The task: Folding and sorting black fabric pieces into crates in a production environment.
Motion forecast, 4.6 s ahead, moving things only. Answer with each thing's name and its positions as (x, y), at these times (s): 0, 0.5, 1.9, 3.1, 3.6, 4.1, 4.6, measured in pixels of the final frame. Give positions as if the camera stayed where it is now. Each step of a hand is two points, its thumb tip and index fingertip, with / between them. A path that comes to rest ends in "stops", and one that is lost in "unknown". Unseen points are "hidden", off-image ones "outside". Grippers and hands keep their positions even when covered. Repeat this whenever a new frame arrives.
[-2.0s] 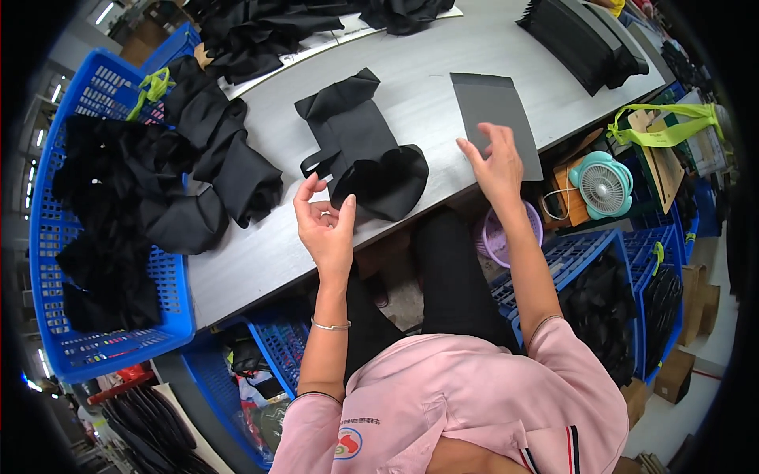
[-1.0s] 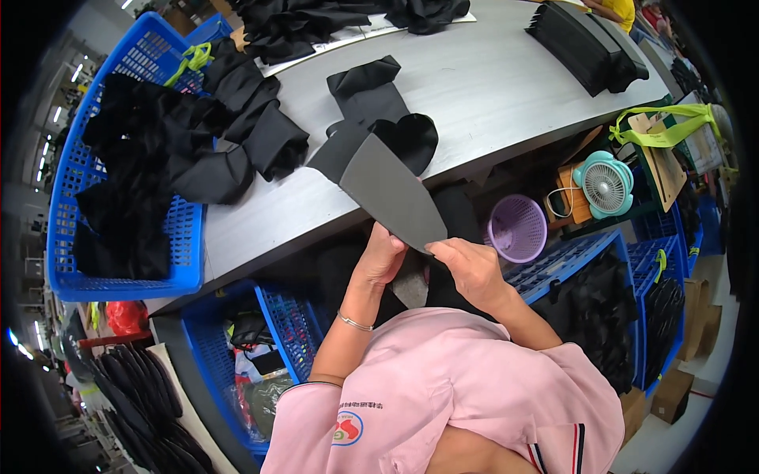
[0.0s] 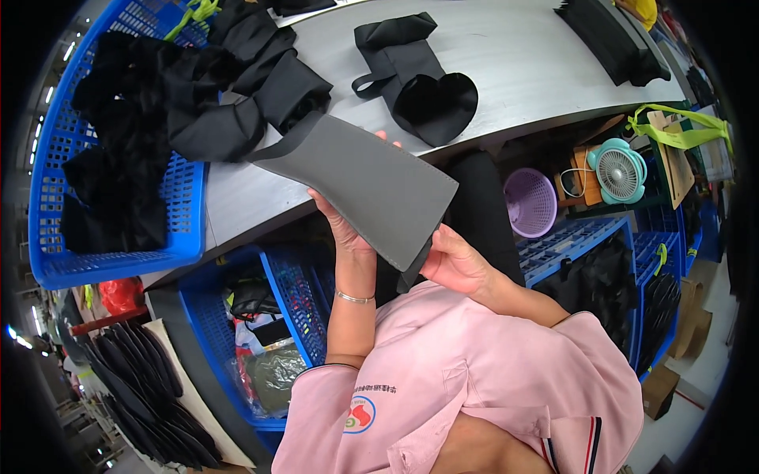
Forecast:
grey stiff panel with black edging: (362, 187) (364, 173) (348, 176) (456, 175) hidden hidden hidden
black fabric sleeve with loop: (413, 77) (413, 77) (413, 77) (413, 77) (454, 85) (474, 114) (482, 121)
left hand: (305, 193)/(348, 132) (323, 202)/(358, 166) (376, 196)/(378, 172) (410, 151)/(405, 137) (452, 157)/(472, 145) (465, 207)/(455, 153) (459, 193)/(473, 151)
right hand: (434, 230)/(406, 217) (440, 210)/(421, 202) (418, 249)/(433, 196) (478, 221)/(475, 202) (464, 161)/(466, 152) (490, 147)/(475, 133) (502, 153)/(481, 139)

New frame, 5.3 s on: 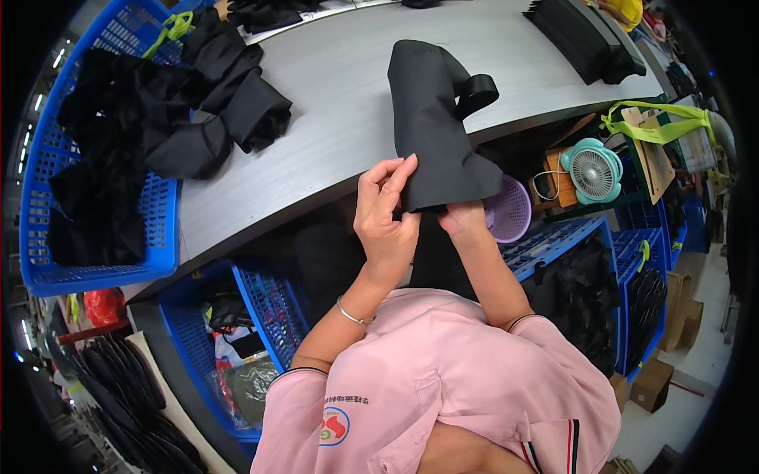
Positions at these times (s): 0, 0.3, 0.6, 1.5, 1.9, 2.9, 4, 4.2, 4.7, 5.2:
grey stiff panel with black edging: hidden hidden hidden hidden hidden (393, 143) (384, 155) (376, 160) (362, 114) hidden
black fabric sleeve with loop: (436, 130) (435, 127) (434, 119) (402, 120) (409, 117) (410, 195) (403, 201) (398, 207) (381, 162) (376, 172)
left hand: (408, 195)/(414, 160) (402, 195)/(407, 157) (400, 201)/(399, 158) (402, 198)/(409, 202) (397, 199)/(401, 197) (390, 214)/(384, 194) (376, 200)/(379, 184) (395, 204)/(383, 185) (357, 159)/(336, 140) (397, 159)/(408, 142)
right hand: (449, 157)/(434, 141) (442, 159)/(434, 140) (441, 161)/(439, 142) (386, 182)/(383, 175) (393, 191)/(388, 175) (442, 183)/(443, 190) (415, 202)/(415, 198) (412, 206)/(417, 202) (411, 176)/(405, 182) (407, 182)/(405, 189)

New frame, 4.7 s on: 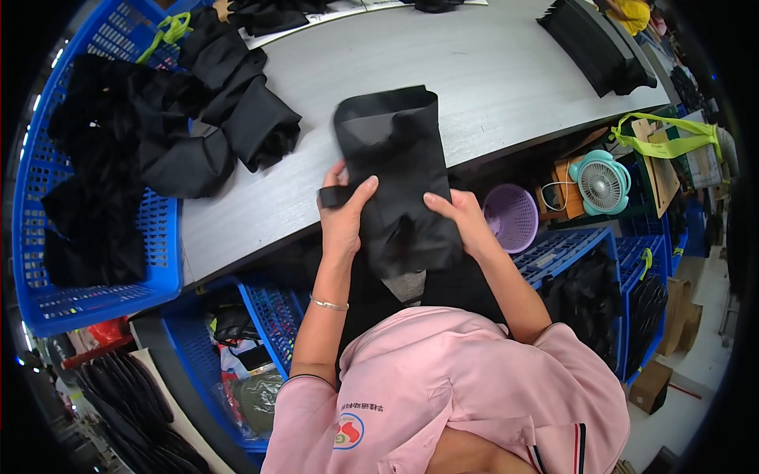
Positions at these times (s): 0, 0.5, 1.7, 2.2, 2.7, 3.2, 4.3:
black fabric sleeve with loop: (397, 184) (391, 192) (392, 196) (397, 176) (394, 164) (411, 180) (555, 296)
left hand: (373, 181)/(349, 158) (413, 178)/(425, 160) (428, 189)/(437, 153) (428, 172)/(423, 129) (424, 167)/(409, 118) (448, 192)/(443, 164) (586, 365)/(593, 350)
right hand: (429, 199)/(421, 203) (422, 201)/(419, 208) (451, 149)/(448, 134) (430, 237)/(454, 208) (507, 181)/(512, 186) (453, 217)/(450, 201) (547, 334)/(548, 327)

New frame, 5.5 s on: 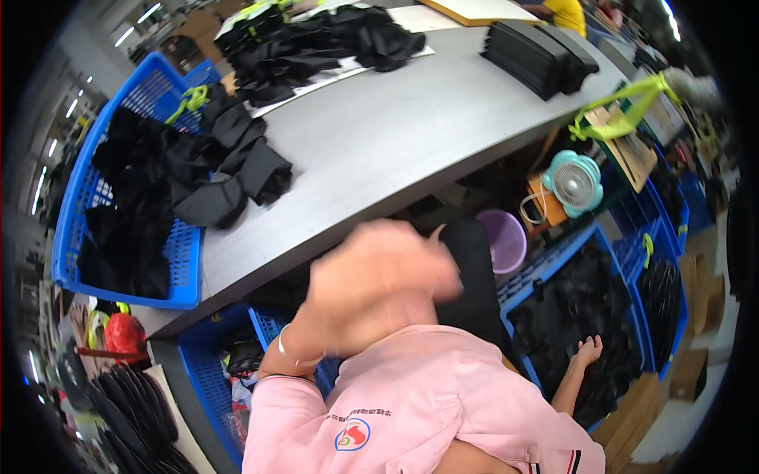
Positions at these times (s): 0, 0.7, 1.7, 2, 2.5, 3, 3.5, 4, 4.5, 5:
black fabric sleeve with loop: (263, 172) (357, 178) (449, 233) (437, 238) (428, 190) (427, 198) (442, 205) (398, 231) (416, 244) (407, 264)
left hand: (409, 294)/(418, 266) (387, 215)/(386, 214) (422, 213)/(418, 196) (421, 219)/(417, 217) (426, 244)/(419, 234) (400, 210)/(404, 208) (417, 185)/(421, 185) (373, 185)/(374, 187) (415, 223)/(403, 206) (375, 231)/(396, 223)
right hand: (588, 337)/(595, 334) (365, 233)/(357, 225) (429, 196)/(418, 178) (408, 222)/(408, 197) (409, 172)/(409, 175) (397, 199)/(397, 197) (424, 222)/(416, 206) (445, 258)/(430, 266) (431, 213)/(427, 204) (426, 218)/(413, 218)

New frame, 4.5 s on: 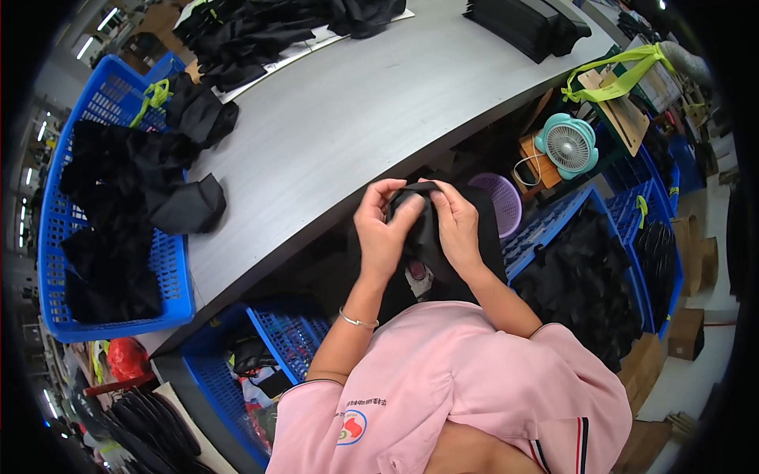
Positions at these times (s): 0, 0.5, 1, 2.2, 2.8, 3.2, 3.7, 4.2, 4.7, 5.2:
black fabric sleeve with loop: (420, 225) (411, 246) (425, 219) (365, 259) (386, 252) (368, 241) (367, 249) (381, 250) (418, 241) (429, 241)
left hand: (418, 204)/(402, 186) (373, 214)/(394, 203) (350, 217)/(391, 194) (376, 217)/(358, 185) (414, 249)/(408, 216) (396, 234)/(374, 200) (380, 255)/(377, 226) (380, 304)/(391, 293) (422, 311)/(419, 302) (426, 307)/(421, 289)
right hand: (433, 191)/(427, 180) (427, 196)/(413, 197) (401, 210)/(391, 215) (390, 236)/(394, 217) (422, 193)/(412, 203) (408, 228)/(408, 191) (437, 256)/(443, 248) (431, 199)/(419, 202) (448, 169)/(429, 179) (451, 169)/(438, 170)

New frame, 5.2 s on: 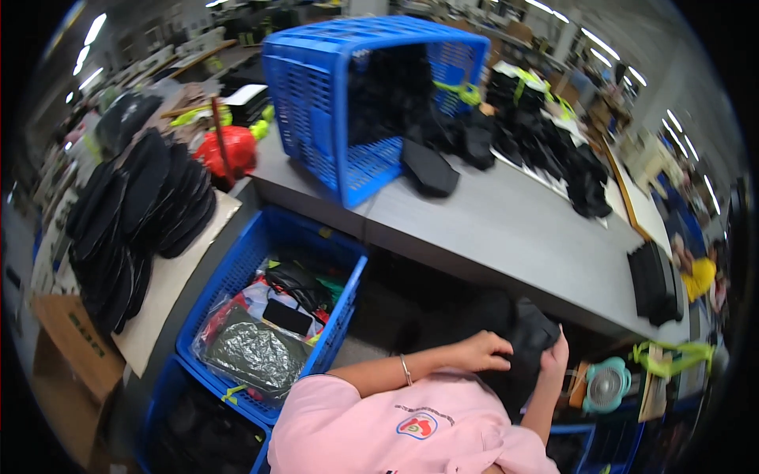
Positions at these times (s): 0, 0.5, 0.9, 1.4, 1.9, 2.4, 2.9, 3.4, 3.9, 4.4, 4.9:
black fabric sleeve with loop: (522, 344) (492, 363) (495, 366) (513, 361) (514, 364) (518, 346) (573, 289) (521, 262) (502, 259) stops
left hand: (504, 370)/(509, 358) (498, 336)/(504, 339) (465, 367)/(482, 358) (484, 368)/(499, 361) (499, 350)/(506, 347) (509, 332)/(512, 328) (549, 295)/(557, 276) (517, 260)/(521, 247) (518, 267)/(528, 248) stops
right hand: (559, 322)/(551, 317) (527, 354)/(511, 353) (518, 379)/(512, 372) (529, 375)/(529, 360) (518, 403)/(507, 377) (544, 352)/(544, 361) (587, 306)/(589, 300) (537, 301)/(544, 299) (584, 307)/(583, 314) (629, 316)/(635, 320) (610, 313)/(610, 311)

